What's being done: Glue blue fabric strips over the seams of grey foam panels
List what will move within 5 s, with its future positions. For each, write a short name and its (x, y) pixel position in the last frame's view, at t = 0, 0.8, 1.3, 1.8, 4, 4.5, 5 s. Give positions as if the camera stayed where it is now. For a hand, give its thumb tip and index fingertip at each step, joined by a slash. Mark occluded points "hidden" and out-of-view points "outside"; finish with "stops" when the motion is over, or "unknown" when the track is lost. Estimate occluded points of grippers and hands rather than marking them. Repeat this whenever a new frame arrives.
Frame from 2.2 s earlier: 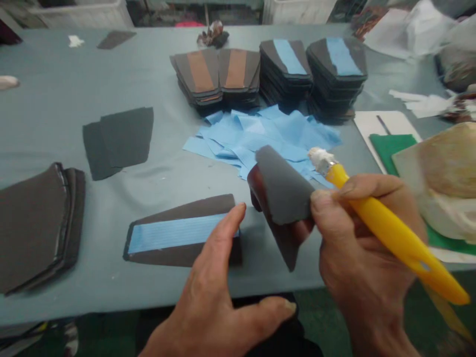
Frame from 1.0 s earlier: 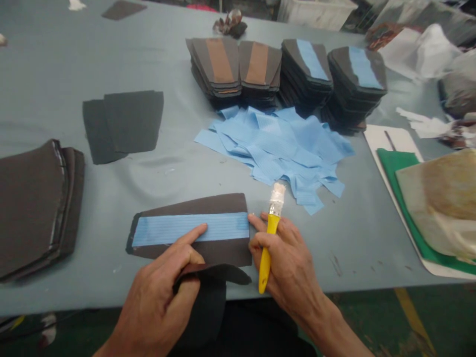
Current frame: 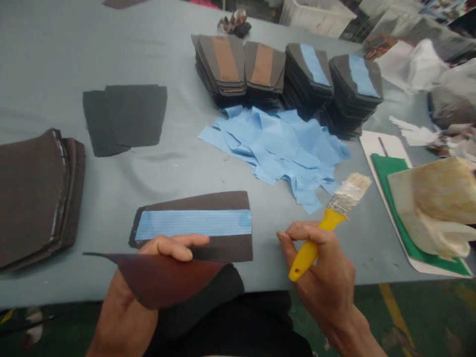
yellow-handled glue brush: (327, 226) (250, 267) (264, 261) (277, 206) hidden (274, 224) (277, 230)
dark grey panel with reddish-brown reverse: (182, 285) (158, 265) (156, 273) (190, 220) (203, 231) (199, 227) (197, 227)
left hand: (179, 255)/(183, 262) (130, 248)/(156, 238) (116, 259)/(122, 238) (151, 223)/(141, 260) (145, 239)/(133, 261) (146, 235)/(132, 260) (141, 238)/(131, 255)
right hand: (285, 234)/(291, 238) (228, 261)/(232, 265) (230, 258)/(243, 276) (248, 208)/(263, 220) unknown

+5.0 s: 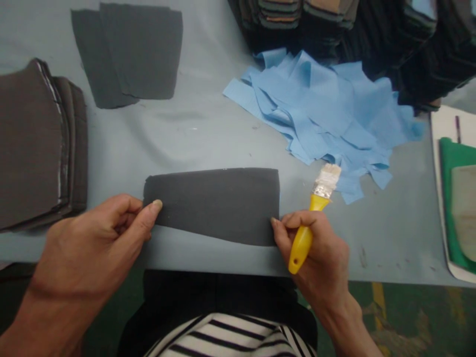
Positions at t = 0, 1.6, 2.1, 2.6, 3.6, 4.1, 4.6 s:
yellow-handled glue brush: (312, 217) hidden hidden hidden outside outside outside
dark grey panel with reddish-brown reverse: (216, 203) hidden hidden (205, 205) stops
left hand: (153, 209)/(143, 225) (152, 228)/(144, 222) outside outside/(14, 177) outside/(29, 181) outside/(23, 182) outside/(26, 182)

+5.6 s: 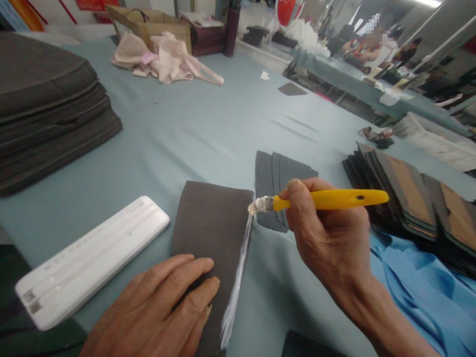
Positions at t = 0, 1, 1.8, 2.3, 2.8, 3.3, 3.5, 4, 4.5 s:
yellow-handled glue brush: (316, 200) (354, 185) (318, 208) (304, 223) (281, 248) (224, 262) (221, 258) (206, 202) (215, 160)
left hand: (187, 312)/(216, 289) (195, 311)/(219, 288) (194, 312)/(218, 290) (197, 311)/(218, 290) (218, 330)/(224, 285) (206, 329)/(219, 276) (210, 325)/(218, 278) (219, 323)/(225, 286) (222, 326)/(227, 286)
right hand: (288, 182)/(285, 208) (318, 159)/(305, 191) (297, 185)/(289, 212) unknown

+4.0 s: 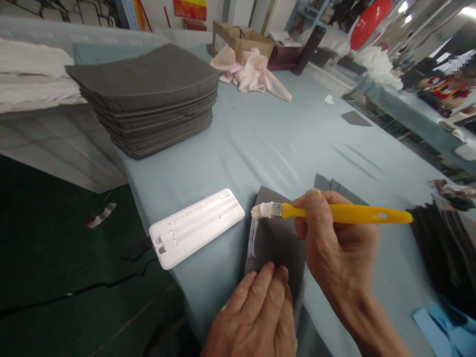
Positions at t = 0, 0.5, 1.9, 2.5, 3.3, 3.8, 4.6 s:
yellow-handled glue brush: (329, 213) (318, 175) (332, 225) outside (368, 298) outside outside
left hand: (286, 320)/(288, 289) (284, 323)/(290, 289) (297, 331)/(290, 286) (295, 327)/(294, 284) (294, 223)/(292, 241) (291, 224)/(293, 237) (293, 235)/(296, 244)
right hand: (301, 184)/(296, 211) (306, 155)/(294, 177) (311, 199)/(300, 223) (433, 255)/(399, 281) (340, 258)/(321, 277) (329, 305)/(314, 341) (375, 343)/outside

